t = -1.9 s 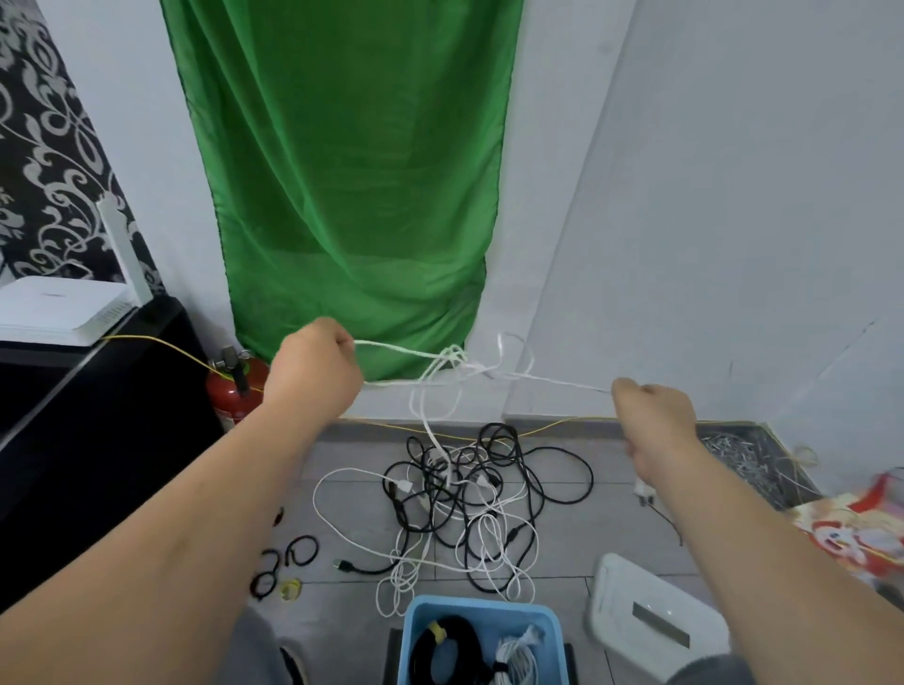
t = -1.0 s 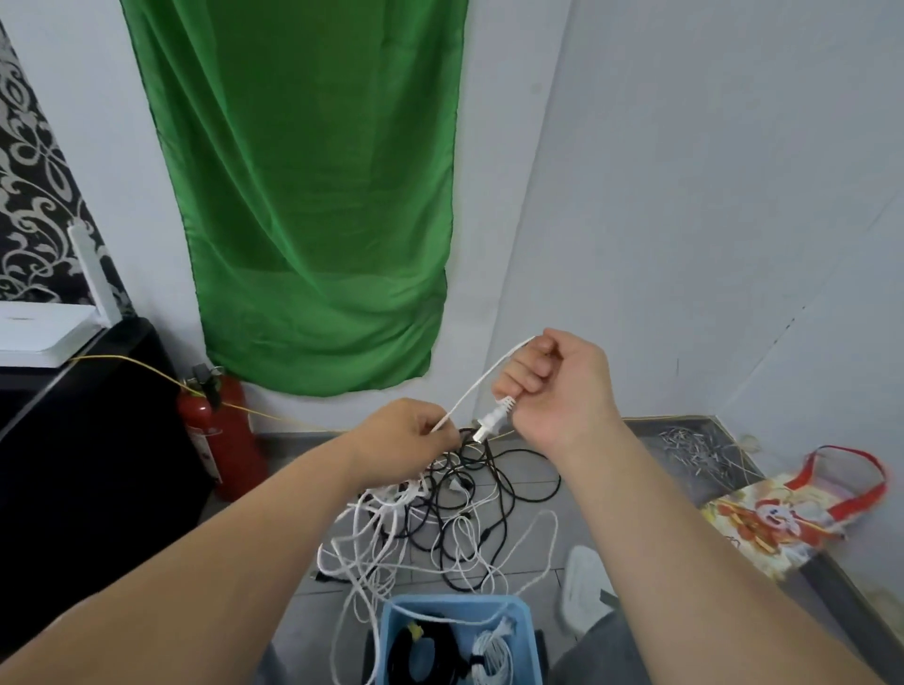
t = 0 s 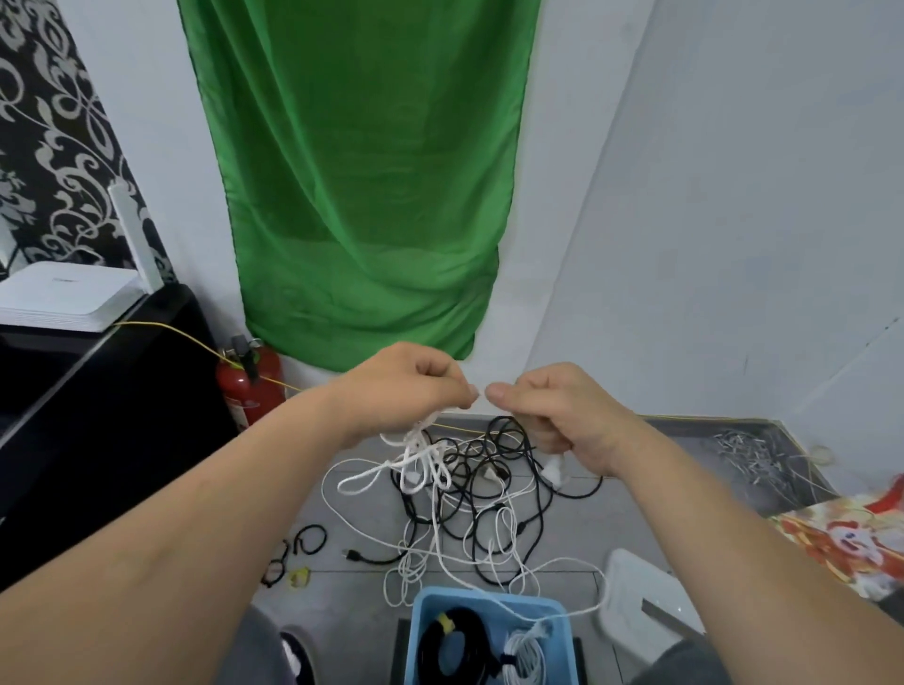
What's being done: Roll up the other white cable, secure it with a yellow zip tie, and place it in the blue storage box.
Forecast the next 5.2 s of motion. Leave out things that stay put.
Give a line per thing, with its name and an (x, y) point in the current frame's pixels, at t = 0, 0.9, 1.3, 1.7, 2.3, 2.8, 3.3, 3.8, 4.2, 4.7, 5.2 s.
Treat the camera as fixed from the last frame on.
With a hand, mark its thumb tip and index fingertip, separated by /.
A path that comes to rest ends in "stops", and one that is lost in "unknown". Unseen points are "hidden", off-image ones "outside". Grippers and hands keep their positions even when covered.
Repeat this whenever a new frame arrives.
white power cable with plug: (427, 455) (516, 444) (552, 390) (523, 397) (463, 440) (487, 331) (482, 406) (516, 403) (541, 372) (491, 403) (507, 391)
left hand: (478, 391)/(466, 403) (502, 444)/(537, 388) (493, 377)/(486, 400) (529, 446)/(517, 459) (499, 404)/(489, 416) (436, 352)/(438, 371) (395, 358)/(386, 326) (512, 389)/(505, 386) (472, 334)/(458, 370) (477, 372)/(487, 393) (483, 342)/(474, 378)
right hand: (481, 395)/(542, 408) (519, 360)/(556, 393) (584, 331)/(615, 361) (565, 326)/(558, 327) (500, 376)/(520, 401) (573, 350)/(612, 374) (555, 366)/(588, 394) (522, 350)/(560, 383) (548, 366)/(576, 389) (517, 362)/(536, 394) (525, 341)/(539, 371)

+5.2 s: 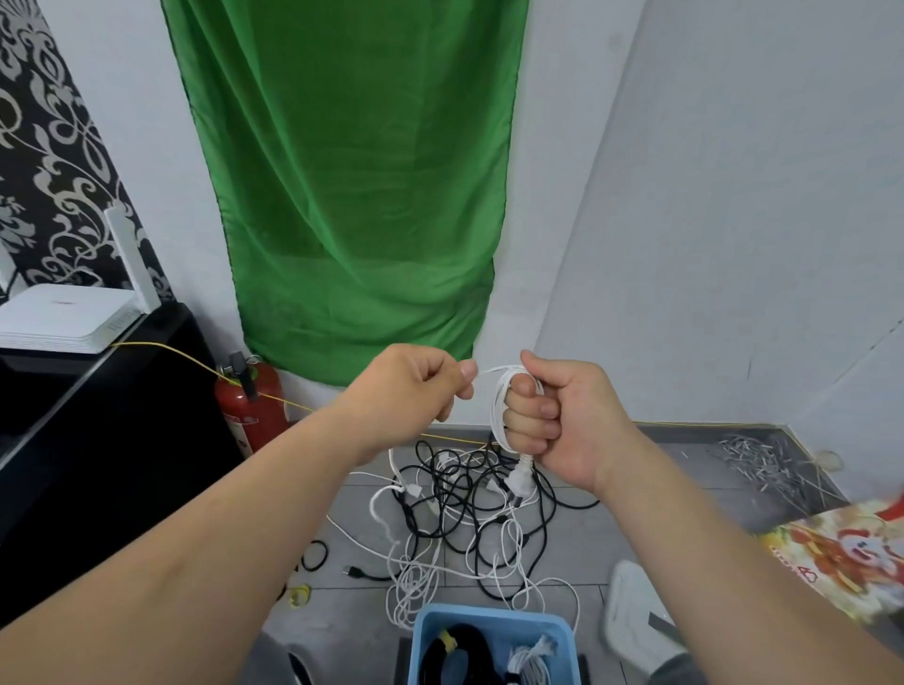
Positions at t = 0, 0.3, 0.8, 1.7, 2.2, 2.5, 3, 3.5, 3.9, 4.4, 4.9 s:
white power cable with plug: (500, 410) (504, 381) (521, 410) (518, 374) (484, 409) (476, 384) (524, 403) (469, 416) (507, 380) (495, 395) (488, 416)
left hand: (474, 360)/(467, 397) (481, 413)/(479, 444) (494, 426)/(484, 437) (480, 489)/(476, 507) (467, 384)/(443, 389) (463, 402)/(457, 430) (489, 433)/(478, 450) (453, 388)/(448, 407) (435, 480)/(470, 462) (418, 434)/(465, 444) (351, 385)/(365, 369)
right hand: (518, 358)/(531, 389) (542, 339)/(531, 350) (515, 368)/(518, 396) (547, 314)/(520, 319) (476, 378)/(469, 430) (497, 348)/(481, 369) (519, 365)/(514, 387) (472, 373)/(481, 403) (527, 332)/(513, 334) (515, 382)/(516, 402) (482, 401)/(503, 432)

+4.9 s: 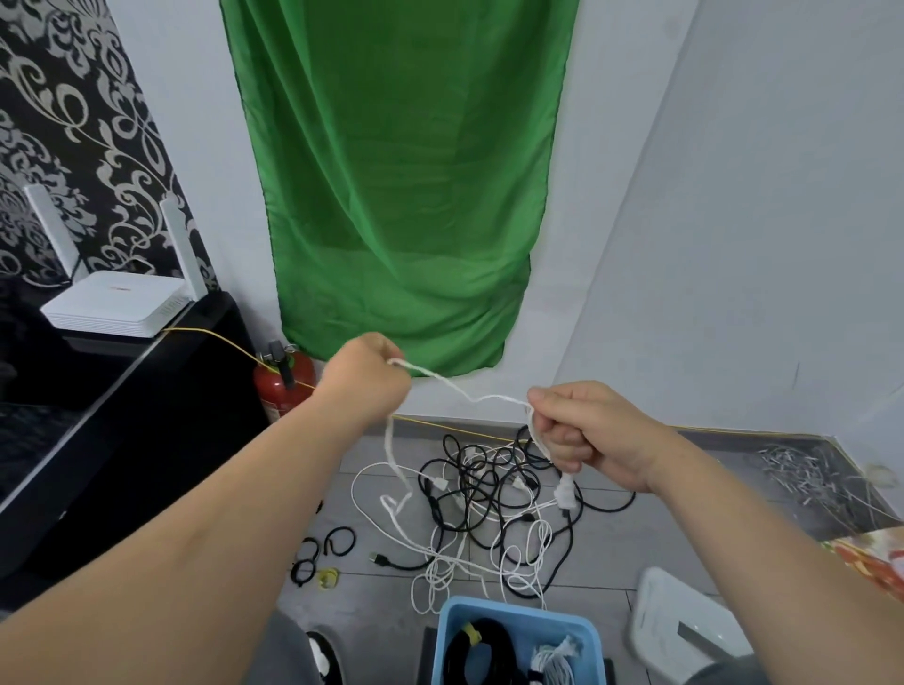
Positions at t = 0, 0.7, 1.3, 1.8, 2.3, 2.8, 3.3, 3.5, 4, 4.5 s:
white power cable with plug: (525, 412) (522, 415) (514, 386) (561, 388) (519, 413) (528, 423) (520, 439) (527, 441) (515, 391) (566, 364)
left hand: (389, 376)/(402, 361) (498, 389)/(493, 406) (484, 445)/(498, 434) (473, 464)/(524, 460) (465, 388)/(465, 401) (504, 391)/(494, 431) (494, 395)/(484, 386) (481, 379)/(475, 385) (499, 360)/(494, 416) (542, 489)/(538, 500)
right hand: (520, 397)/(542, 428) (526, 363)/(541, 398) (548, 325)/(550, 350) (546, 347)/(541, 369) (494, 431)/(520, 442) (521, 380)/(555, 406) (511, 408)/(545, 421) (507, 400)/(560, 417) (531, 333)/(554, 371) (559, 326)/(548, 334)

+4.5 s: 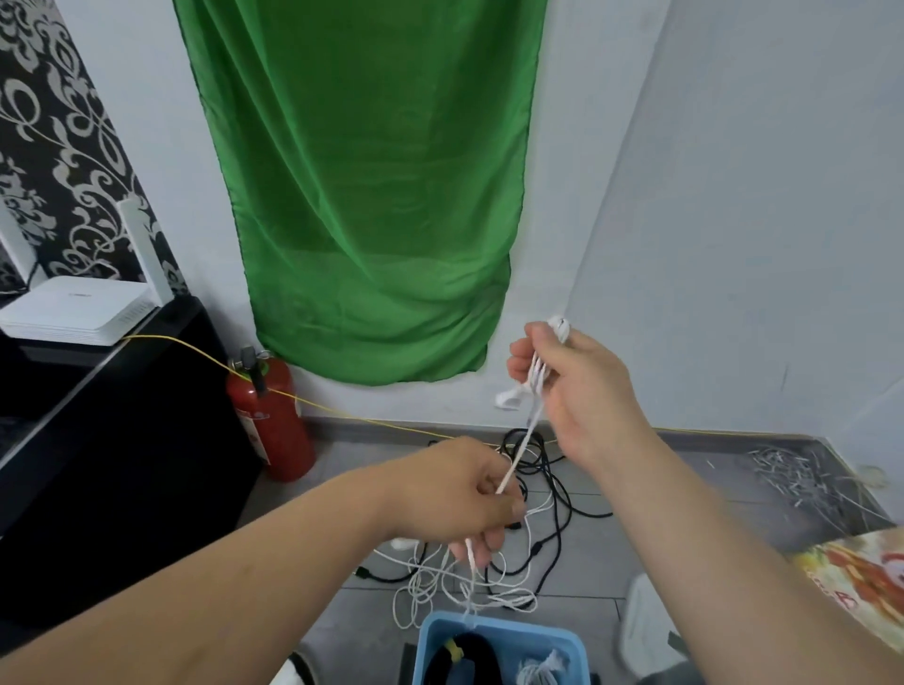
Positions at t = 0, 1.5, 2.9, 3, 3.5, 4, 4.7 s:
white power cable with plug: (540, 370) (508, 371) (509, 380) (507, 353) (471, 424) (506, 363) (476, 396)
left hand: (514, 504)/(510, 517) (465, 456)/(462, 488) (480, 473)/(479, 473) (477, 459)/(449, 461) (431, 369)/(414, 392) (475, 472)/(477, 484) (445, 413)/(449, 415)
right hand: (532, 330)/(521, 338) (525, 336)/(503, 335) (509, 339)/(492, 359) (496, 351)/(499, 381) (459, 384)/(448, 431) (523, 317)/(490, 325) (470, 397)/(499, 425)

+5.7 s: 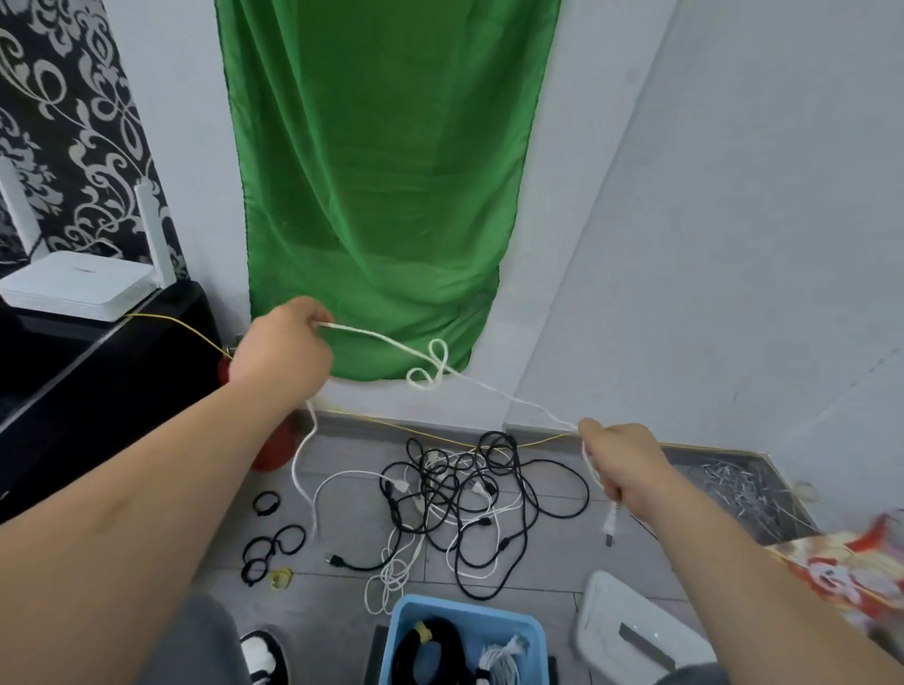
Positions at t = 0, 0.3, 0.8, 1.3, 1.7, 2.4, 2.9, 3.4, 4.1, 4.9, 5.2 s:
white power cable with plug: (582, 449) (564, 468) (528, 406) (519, 378) (547, 382) (481, 425) (486, 373) (537, 374) (470, 392) (476, 428) (478, 388)
left hand: (299, 336)/(330, 321) (353, 377)/(368, 347) (503, 402)/(498, 414) (503, 447)/(494, 462) (484, 472)/(500, 471) (441, 353)/(417, 370) (435, 429)/(446, 438) (482, 466)/(486, 481) (443, 386)/(439, 419) (435, 351)/(421, 362) (435, 416)/(442, 424)
right hand: (586, 435)/(600, 458) (561, 432)/(584, 453) (540, 358)/(561, 390) (549, 336)/(539, 355) (553, 345)/(534, 361) (465, 384)/(462, 432) (508, 329)/(491, 350) (563, 330)/(534, 342) (481, 344)/(460, 376) (460, 385)/(455, 437) (494, 341)/(466, 366)

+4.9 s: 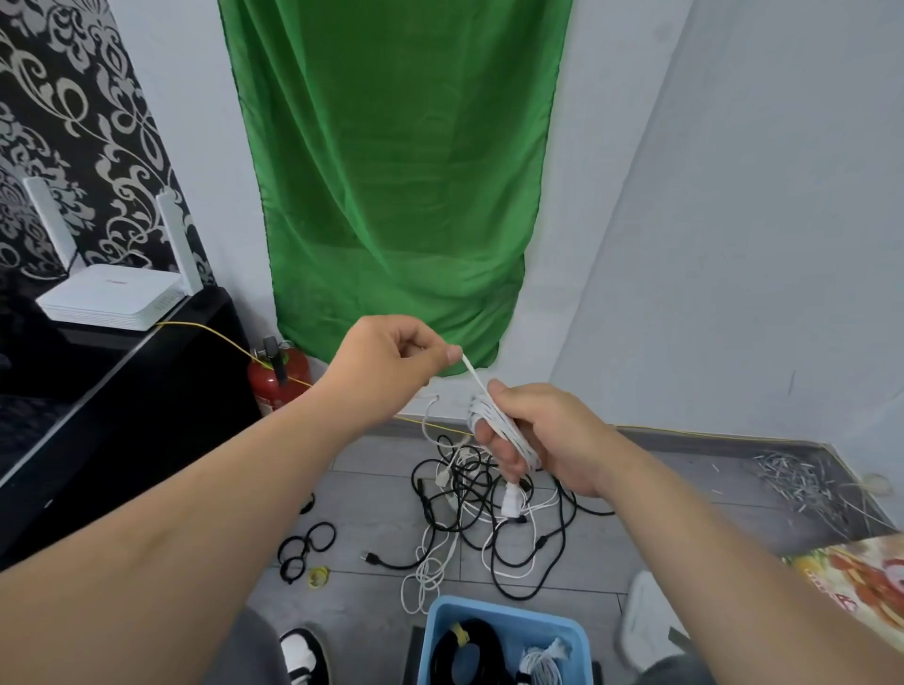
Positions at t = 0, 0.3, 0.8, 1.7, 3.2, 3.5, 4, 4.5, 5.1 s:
white power cable with plug: (503, 429) (504, 386) (540, 373) (517, 364) (537, 369) (507, 406) (477, 431) (470, 451) (393, 472)
left hand: (456, 348)/(442, 360) (459, 416)/(468, 424) (501, 432)/(498, 444) (500, 484)/(495, 476) (485, 459)/(475, 478) (483, 403)/(473, 413) (431, 419)/(448, 429) (451, 476)/(476, 443) (395, 486)/(405, 478)
right hand: (485, 383)/(481, 439) (520, 335)/(490, 364) (536, 347)/(527, 376) (529, 324)/(507, 327) (548, 333)/(521, 342) (494, 383)/(481, 393) (469, 395)/(466, 437) (468, 418)/(469, 455) (398, 420)/(393, 469)

